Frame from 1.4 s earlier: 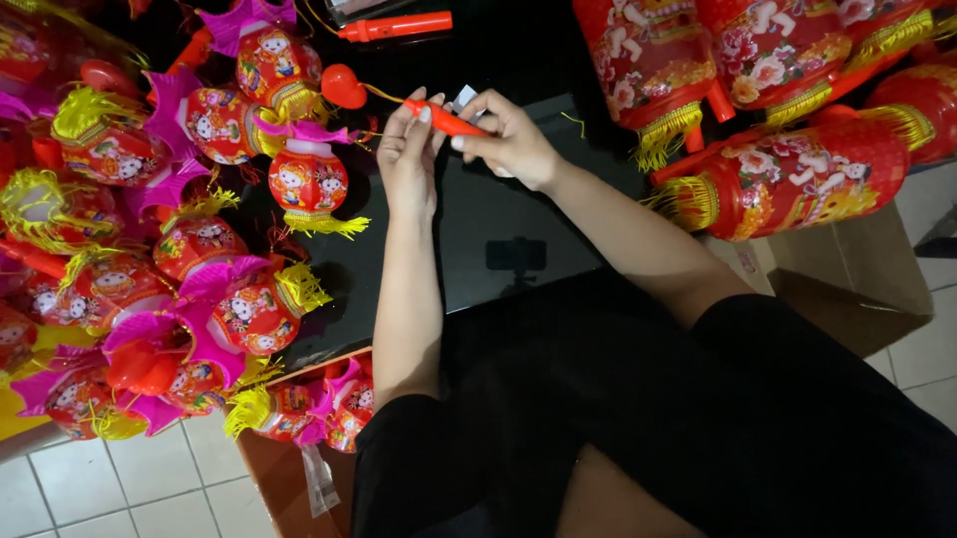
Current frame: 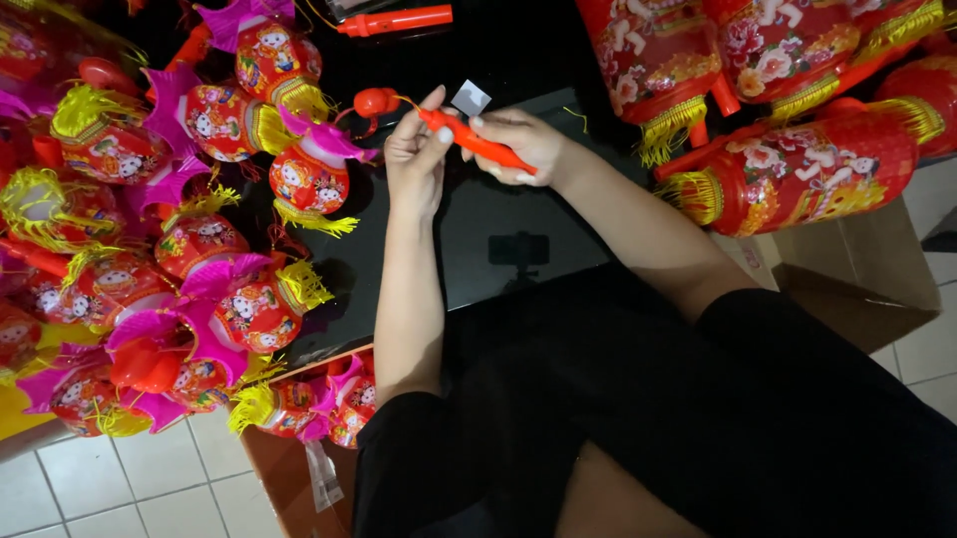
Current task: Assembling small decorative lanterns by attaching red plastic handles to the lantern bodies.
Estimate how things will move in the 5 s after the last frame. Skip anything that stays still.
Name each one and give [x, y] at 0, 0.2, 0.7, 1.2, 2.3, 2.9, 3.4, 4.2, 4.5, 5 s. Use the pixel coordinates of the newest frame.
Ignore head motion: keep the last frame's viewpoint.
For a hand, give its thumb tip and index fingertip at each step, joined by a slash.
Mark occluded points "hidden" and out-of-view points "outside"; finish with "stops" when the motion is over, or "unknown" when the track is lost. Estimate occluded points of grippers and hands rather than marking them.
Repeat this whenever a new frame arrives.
red plastic lantern handle with heart ornament: [477, 142] [479, 151] [471, 143] [500, 84] [548, 148] [560, 181] [561, 225] [567, 204] [556, 194] [532, 183]
small red lantern with pink top and yellow tassel: [309, 179] [309, 179] [309, 179] [374, 145] [481, 185] [478, 203] [504, 238] [496, 230] [484, 206] [389, 198]
left hand: [449, 132]/[438, 94] [455, 149]/[446, 107] [450, 140]/[447, 102] [469, 145]/[462, 119] [463, 198]/[469, 164] [503, 222]/[472, 176] [504, 277]/[510, 261] [461, 242]/[489, 218] [430, 215]/[491, 208] [407, 197]/[352, 185]
right hand: [476, 118]/[466, 159] [479, 128]/[475, 170] [476, 125]/[471, 162] [516, 68]/[494, 102] [556, 116]/[511, 128] [538, 198]/[547, 184] [575, 258]/[549, 248] [572, 187]/[550, 183] [569, 162]/[534, 174] [531, 162]/[507, 171]

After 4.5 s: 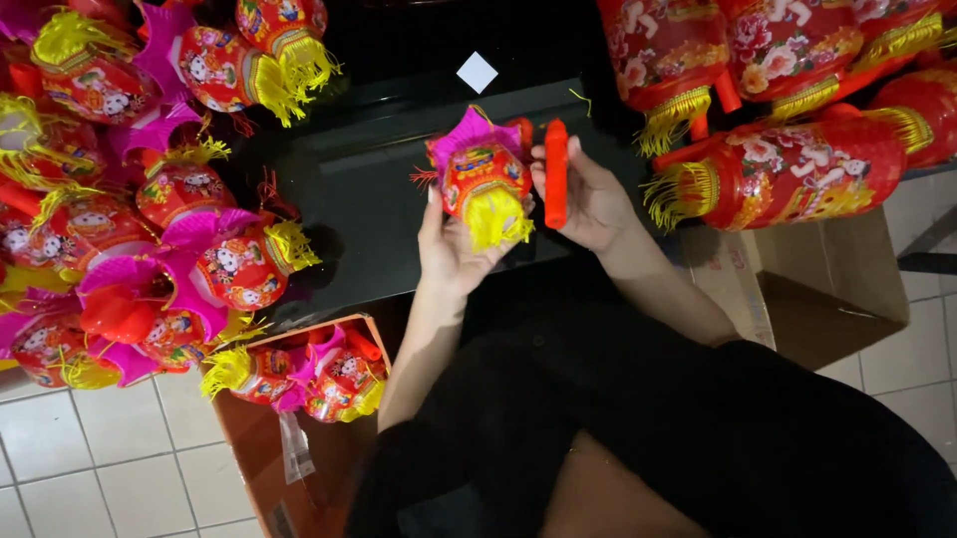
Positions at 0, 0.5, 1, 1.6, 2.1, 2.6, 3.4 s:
red plastic lantern handle with heart ornament: [556, 175] [533, 162] [536, 170] [518, 127] [526, 131] stops
small red lantern with pink top and yellow tassel: [484, 179] [389, 162] [371, 151] stops
left hand: [429, 184]/[491, 183] [408, 163]/[352, 146] [501, 165]/[485, 143] [489, 111]/[494, 98] stops
right hand: [571, 143]/[536, 154] [534, 140]/[509, 148] [531, 157]/[513, 146] [547, 149]/[535, 151] [557, 145]/[557, 148] [562, 144]/[562, 139] [548, 150]/[560, 140]

